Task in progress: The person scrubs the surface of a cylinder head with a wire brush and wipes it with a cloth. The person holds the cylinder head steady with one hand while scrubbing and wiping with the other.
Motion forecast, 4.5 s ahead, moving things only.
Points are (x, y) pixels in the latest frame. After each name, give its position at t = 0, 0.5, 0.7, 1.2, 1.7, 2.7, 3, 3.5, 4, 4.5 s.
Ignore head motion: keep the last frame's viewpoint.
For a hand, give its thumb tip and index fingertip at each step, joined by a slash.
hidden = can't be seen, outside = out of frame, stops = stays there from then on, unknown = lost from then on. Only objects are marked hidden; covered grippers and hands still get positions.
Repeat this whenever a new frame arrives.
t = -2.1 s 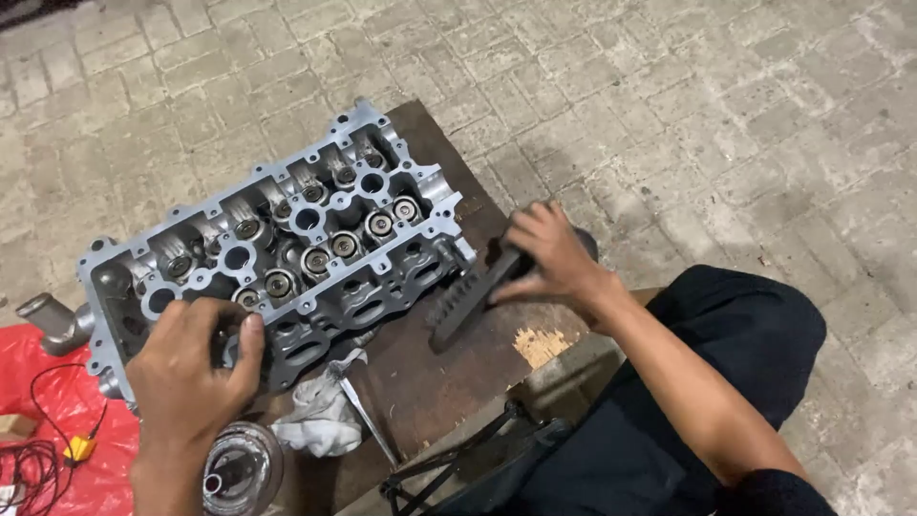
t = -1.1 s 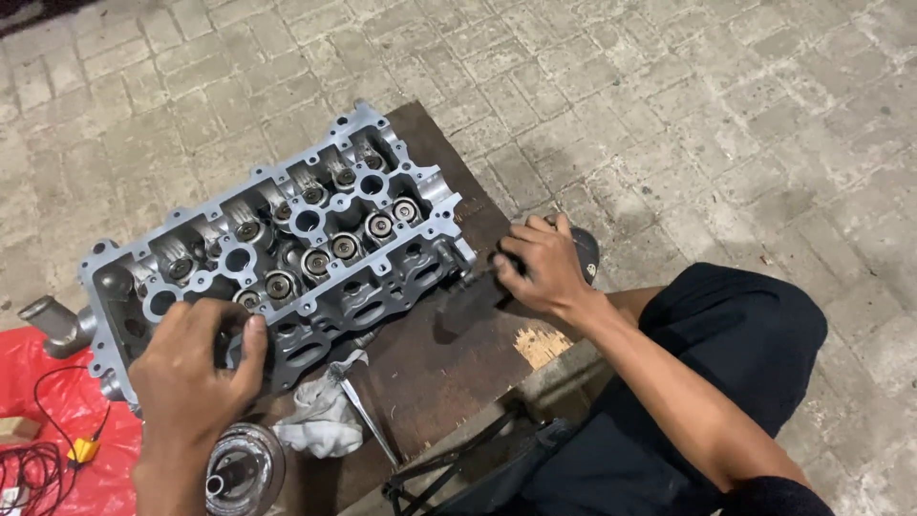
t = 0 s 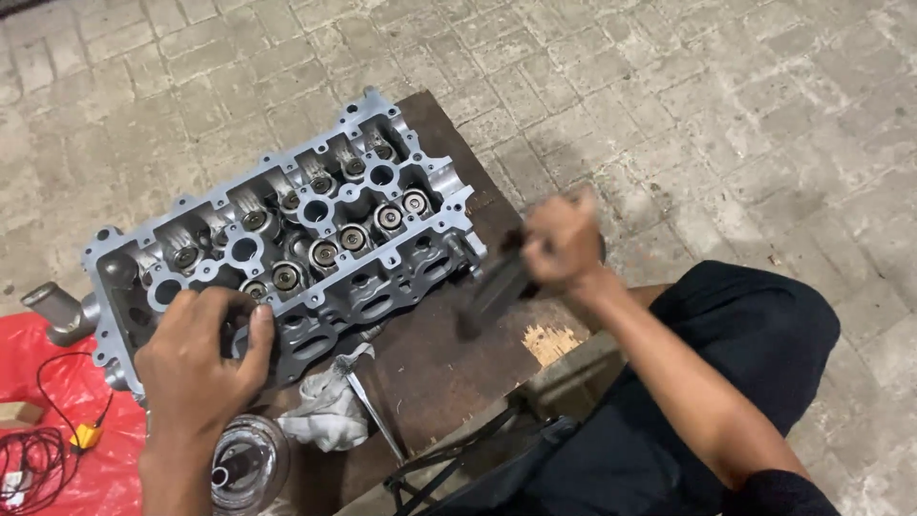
dark wire brush: (513, 272) (515, 272) (511, 259) (533, 233) (543, 221) (507, 269) (533, 230) (532, 234) (514, 258) (503, 276)
right hand: (535, 229)/(531, 246) (552, 230)/(535, 238) (542, 216)/(529, 233) (549, 196)/(535, 212) (567, 184)/(556, 204) (530, 228)/(515, 233) (555, 185)/(562, 210) (555, 198)/(555, 217) (543, 214)/(546, 234) (517, 239)/(519, 250)

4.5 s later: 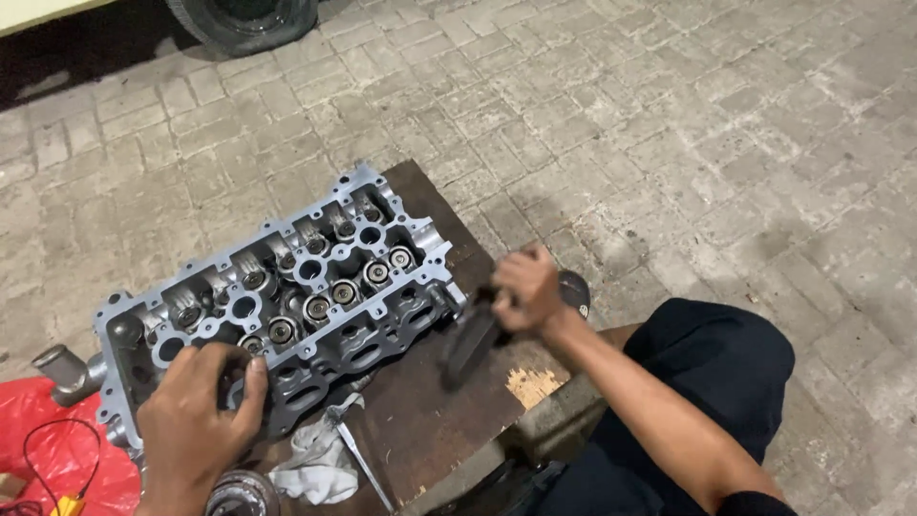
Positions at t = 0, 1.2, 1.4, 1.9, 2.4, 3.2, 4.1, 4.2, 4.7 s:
dark wire brush: (487, 324) (501, 289) (502, 297) (499, 302) (540, 267) (486, 343) (484, 324) (477, 331) (492, 313)
right hand: (498, 288)/(501, 299) (525, 244)/(521, 256) (530, 256)/(518, 263) (524, 263)/(516, 271) (571, 232)/(559, 244) (503, 357)/(486, 336) (500, 334)/(497, 308) (494, 336)/(493, 312) (510, 318)/(511, 288)

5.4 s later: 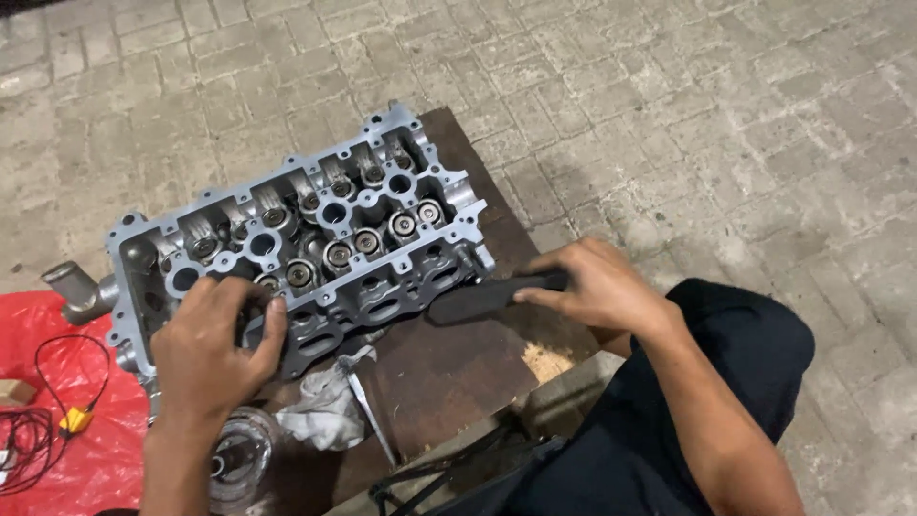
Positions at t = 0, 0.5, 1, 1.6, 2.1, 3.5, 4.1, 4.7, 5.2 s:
dark wire brush: (499, 295) (523, 287) (509, 303) (507, 293) (517, 289) (506, 291) (519, 318) (531, 319) (506, 326)
right hand: (515, 299)/(519, 275) (548, 296)/(539, 272) (542, 320)/(521, 296) (536, 298)/(530, 287) (548, 295)/(540, 279) (534, 297)/(525, 279) (561, 330)/(535, 307) (559, 336)/(550, 309) (535, 359)/(539, 337)

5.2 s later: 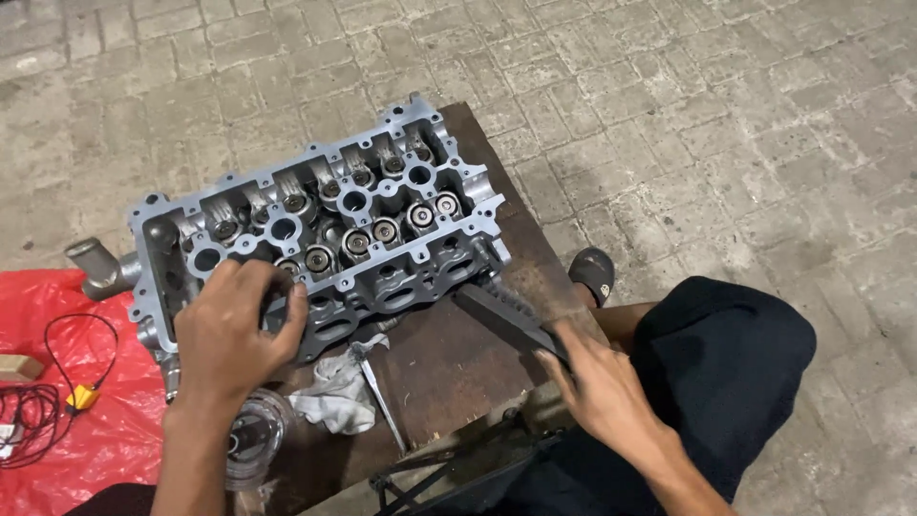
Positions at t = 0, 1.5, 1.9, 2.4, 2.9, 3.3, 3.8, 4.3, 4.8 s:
dark wire brush: (516, 322) (537, 294) (579, 215) (557, 244) (609, 168) (529, 152) (515, 139) (531, 147) (571, 165)
left hand: (299, 288)/(278, 290) (296, 293)/(275, 291) (287, 287)/(275, 288) (258, 291)/(252, 287) (246, 312)/(225, 276) (232, 303)/(213, 270) (224, 316)/(210, 291) (232, 304)/(219, 285) (258, 304)/(253, 283)
right hand: (543, 357)/(548, 335) (550, 318)/(553, 265) (565, 229)/(601, 208) (552, 263)/(575, 223) (571, 196)/(563, 199) (507, 187)/(530, 173) (495, 171)/(533, 165) (517, 180)/(512, 180) (592, 122)/(577, 130)

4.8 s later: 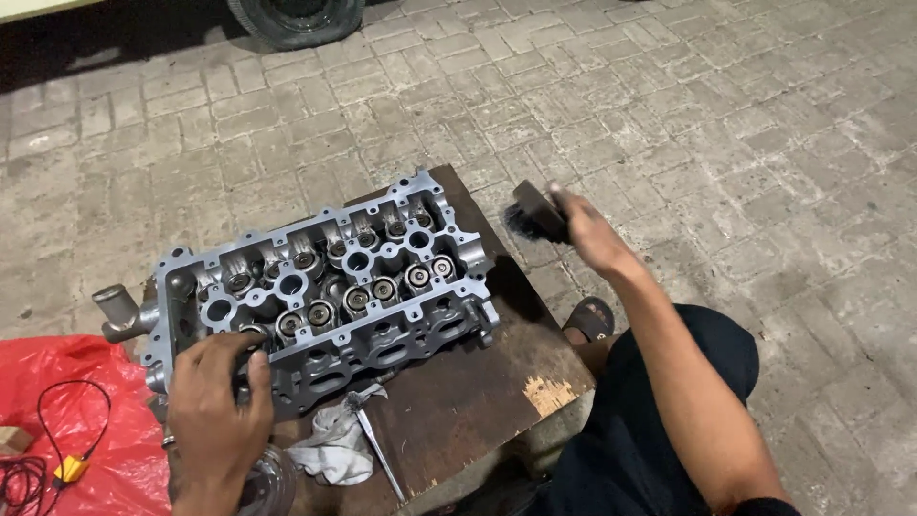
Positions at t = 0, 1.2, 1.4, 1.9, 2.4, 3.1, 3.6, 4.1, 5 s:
dark wire brush: (545, 215) (478, 297) (507, 226) (502, 264) (514, 228) (519, 226) (489, 247) (506, 253) (521, 227)
left hand: (261, 357)/(255, 338) (269, 363)/(258, 342) (270, 364)/(259, 341) (269, 370)/(257, 345) (263, 360)/(256, 342) (268, 368)/(253, 348) (263, 374)/(252, 350) (268, 378)/(254, 355) (261, 369)/(252, 348)
right hand: (557, 179)/(549, 184) (461, 255)/(472, 269) (500, 185)/(523, 203) (488, 222)/(503, 247) (506, 186)/(526, 208) (513, 186)/(540, 204) (473, 208)/(503, 227) (494, 214)/(524, 230) (514, 186)/(531, 213)

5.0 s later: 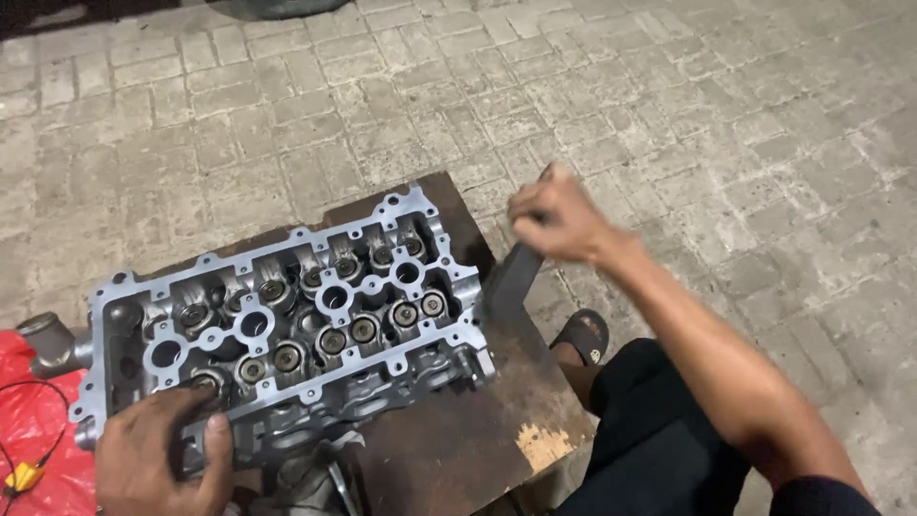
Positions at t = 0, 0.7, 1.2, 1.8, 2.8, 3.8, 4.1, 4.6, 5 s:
dark wire brush: (523, 258) (622, 211) (502, 287) (589, 220) (584, 237) (592, 248) (591, 249) (588, 251) (584, 253)
gray-white cloth: (308, 483) (308, 483) (308, 483) (308, 483) (296, 472) (423, 437) (413, 435) (396, 402) (407, 354)
left hand: (216, 417)/(206, 389) (219, 412)/(206, 389) (215, 408)/(194, 384) (245, 512)/(233, 479) (281, 459)/(264, 488) (389, 459)/(386, 476) (402, 459)/(397, 413) (359, 408)/(376, 374) (398, 388)/(407, 368)
right hand: (519, 211)/(536, 242) (624, 188)/(629, 214) (505, 257)/(534, 274) (605, 197)/(622, 214) (607, 207)/(626, 234) (616, 214)/(639, 238) (615, 216)/(640, 240) (612, 217)/(632, 241) (604, 219)/(623, 244)

